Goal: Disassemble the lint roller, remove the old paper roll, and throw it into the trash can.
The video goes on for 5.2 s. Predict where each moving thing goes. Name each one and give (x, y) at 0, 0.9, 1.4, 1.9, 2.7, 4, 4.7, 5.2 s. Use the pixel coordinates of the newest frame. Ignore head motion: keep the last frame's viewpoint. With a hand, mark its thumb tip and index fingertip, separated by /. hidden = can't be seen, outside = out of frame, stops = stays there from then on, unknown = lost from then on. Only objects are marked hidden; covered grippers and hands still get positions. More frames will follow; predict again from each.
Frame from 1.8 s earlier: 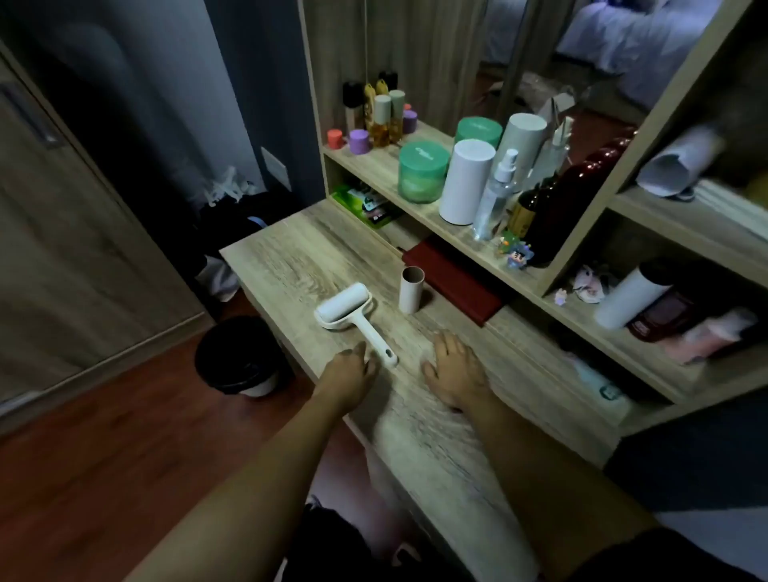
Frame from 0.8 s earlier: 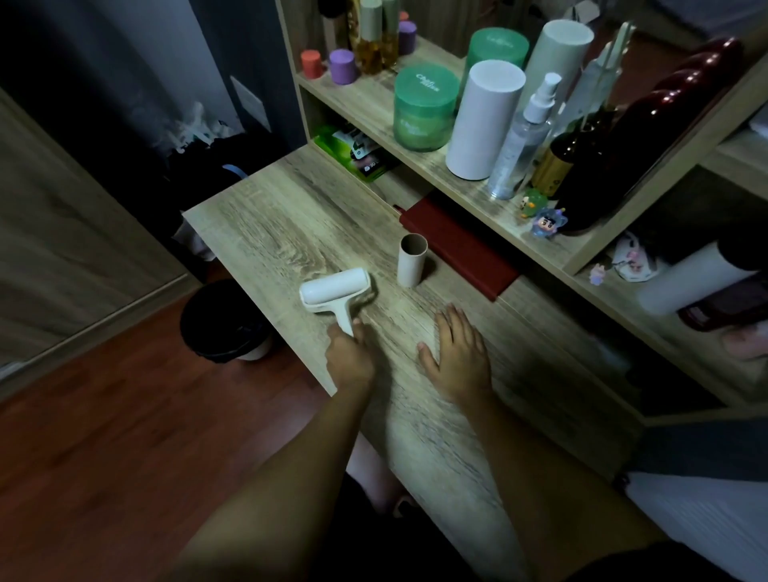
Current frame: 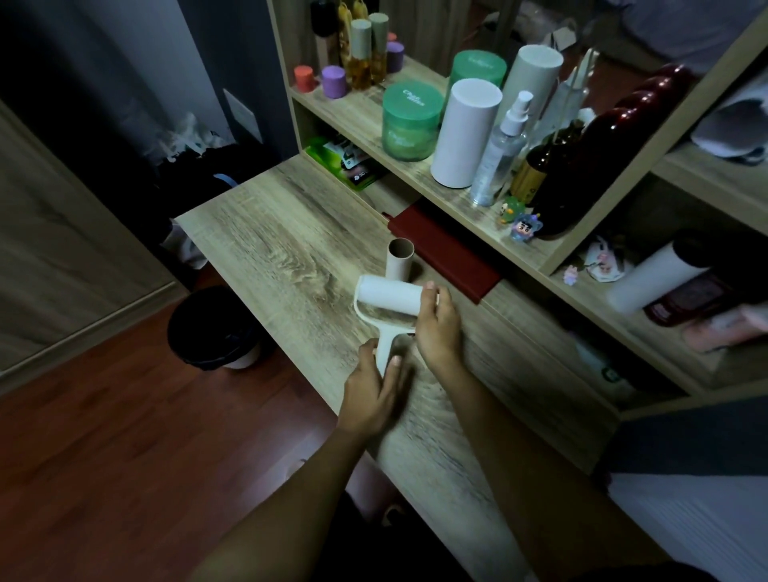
white lint roller handle: (388, 331) (404, 354) (415, 359) (408, 358) (382, 354) (391, 353) (416, 361) (406, 363)
white paper roll: (391, 295) (399, 312) (409, 316) (406, 313) (378, 310) (361, 314) (357, 310) (348, 311)
left hand: (396, 353)/(381, 338) (371, 308)/(363, 305) (386, 316)/(368, 312) (391, 313)/(380, 277) (367, 311)/(353, 279) (343, 310)/(329, 304) (341, 308)/(326, 303) (331, 311)/(318, 303)
right hand: (428, 286)/(419, 294) (439, 292)/(430, 303) (450, 296)/(437, 300) (445, 298)/(434, 303) (413, 296)/(406, 305) (401, 307)/(395, 292) (419, 310)/(423, 310) (381, 305)/(386, 293)

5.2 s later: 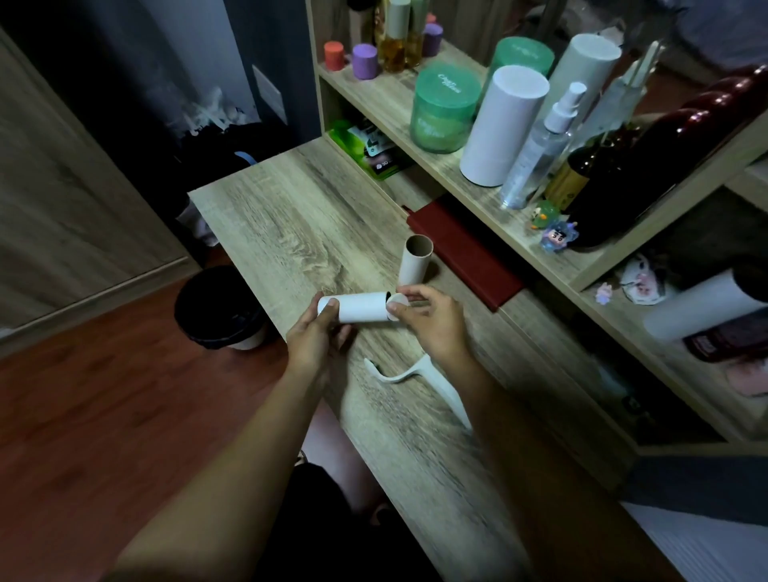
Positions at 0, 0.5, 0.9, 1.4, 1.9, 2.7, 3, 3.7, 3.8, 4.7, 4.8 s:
white paper roll: (356, 307) (322, 312) (345, 305) (385, 305) (411, 291) (401, 278) (301, 260) (228, 313) (240, 322) (235, 325) (235, 325)
round white end cap: hidden hidden hidden hidden (357, 309) (361, 330) stops
left hand: (338, 305)/(325, 295) (298, 306)/(284, 298) (321, 301)/(308, 290) (352, 299)/(354, 288) (370, 313)/(355, 296) (329, 303)/(315, 274) (218, 257)/(204, 234) (159, 300)/(145, 291) (170, 307)/(157, 300) unknown
right hand: (392, 304)/(398, 292) (398, 302)/(387, 297) (409, 291)/(404, 284) (395, 301)/(409, 284) (413, 302)/(431, 302) (386, 293)/(398, 272) (252, 264)/(269, 248) (191, 298)/(203, 296) (203, 309)/(216, 308) (192, 293)/(211, 289) (173, 283)/(194, 280)

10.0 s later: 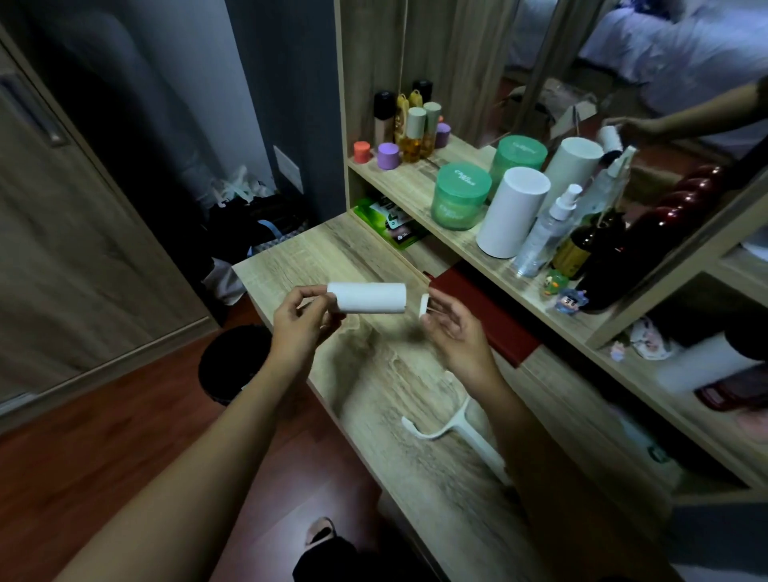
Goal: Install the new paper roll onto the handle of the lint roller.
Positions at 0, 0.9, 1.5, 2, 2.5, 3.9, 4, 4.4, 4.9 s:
white lint roller handle: (458, 421) (458, 421) (458, 421) (458, 421) (444, 428) (439, 370) (434, 368) (422, 365) (418, 372)
white paper roll: (367, 298) (384, 316) (382, 314) (392, 321) (396, 324) (395, 357) (392, 354) (376, 342) (370, 349)
round white end cap: (424, 305) (423, 317) (413, 312) (416, 317) (416, 318) (401, 394) (397, 390) hidden hidden
round white end cap: (330, 298) (346, 315) (349, 314) hidden hidden hidden hidden hidden hidden
left hand: (329, 299)/(330, 293) (348, 314)/(344, 315) (359, 303)/(354, 309) (366, 311)/(367, 317) (374, 316)/(378, 325) (398, 338)/(396, 327) (410, 342)/(394, 320) (397, 353)/(372, 315) (391, 360)/(368, 319)
right hand: (422, 320)/(426, 294) (420, 333)/(423, 304) (409, 323)/(413, 300) (445, 358)/(462, 337) (451, 395)/(456, 410) (432, 340)/(453, 366) (428, 338)/(450, 366) (421, 333)/(434, 360) (418, 338)/(429, 364)

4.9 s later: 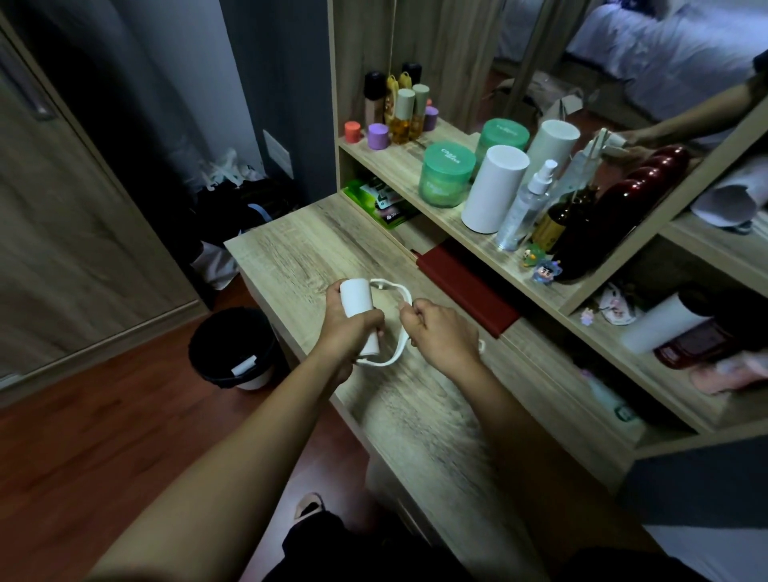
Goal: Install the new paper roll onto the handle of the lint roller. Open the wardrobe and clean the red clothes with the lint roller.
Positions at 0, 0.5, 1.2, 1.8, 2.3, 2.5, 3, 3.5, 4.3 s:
white lint roller handle: (403, 330) (399, 326) (400, 330) (410, 319) (432, 320) (445, 319) (457, 300) (442, 293) (46, 166)
white paper roll: (359, 312) (362, 308) (368, 319) (397, 284) (423, 283) (430, 286) (442, 264) (427, 258) (76, 150)
left hand: (378, 322)/(357, 285) (383, 322)/(364, 280) (394, 333)/(369, 289) (398, 301)/(393, 252) (417, 301)/(423, 244) (418, 267)/(404, 215) (408, 276)/(400, 258) (407, 282)/(397, 256) outside
right hand: (404, 301)/(414, 326) (399, 295)/(404, 319) (405, 300)/(404, 319) (414, 320)/(400, 317) (431, 323)/(415, 317) (445, 323)/(430, 311) (456, 305)/(439, 297) (443, 293)/(425, 293) (78, 188)/(105, 186)

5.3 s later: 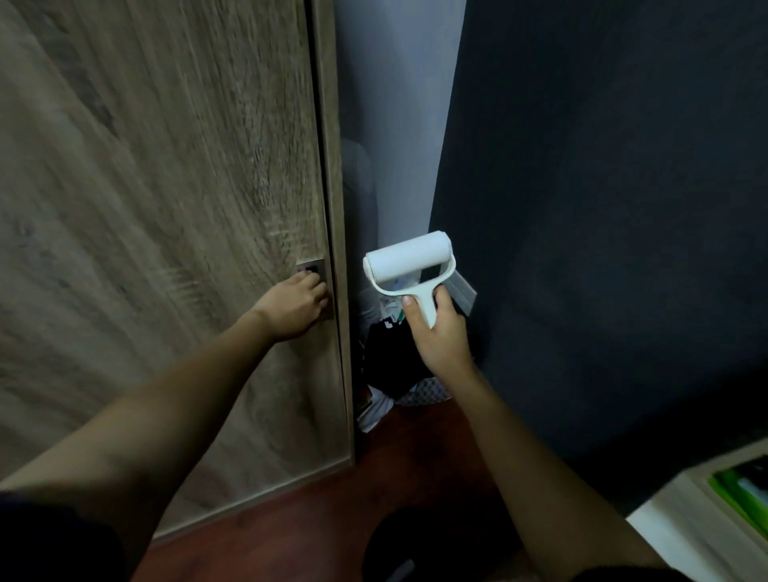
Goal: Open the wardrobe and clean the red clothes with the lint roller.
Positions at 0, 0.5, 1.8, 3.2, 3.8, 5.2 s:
white lint roller handle: (424, 292) (366, 288) (6, 391) (93, 190) outside (103, 351)
white paper roll: (408, 257) (350, 252) outside (62, 147) outside (74, 354)
wooden sliding wardrobe door: (180, 258) (74, 271) outside outside stops
left hand: (314, 310)/(301, 308) (264, 319)/(255, 317) outside outside outside outside
right hand: (408, 298)/(413, 296) (344, 296)/(352, 292) outside/(7, 399) (70, 198)/(90, 199) outside (80, 346)/(115, 348)

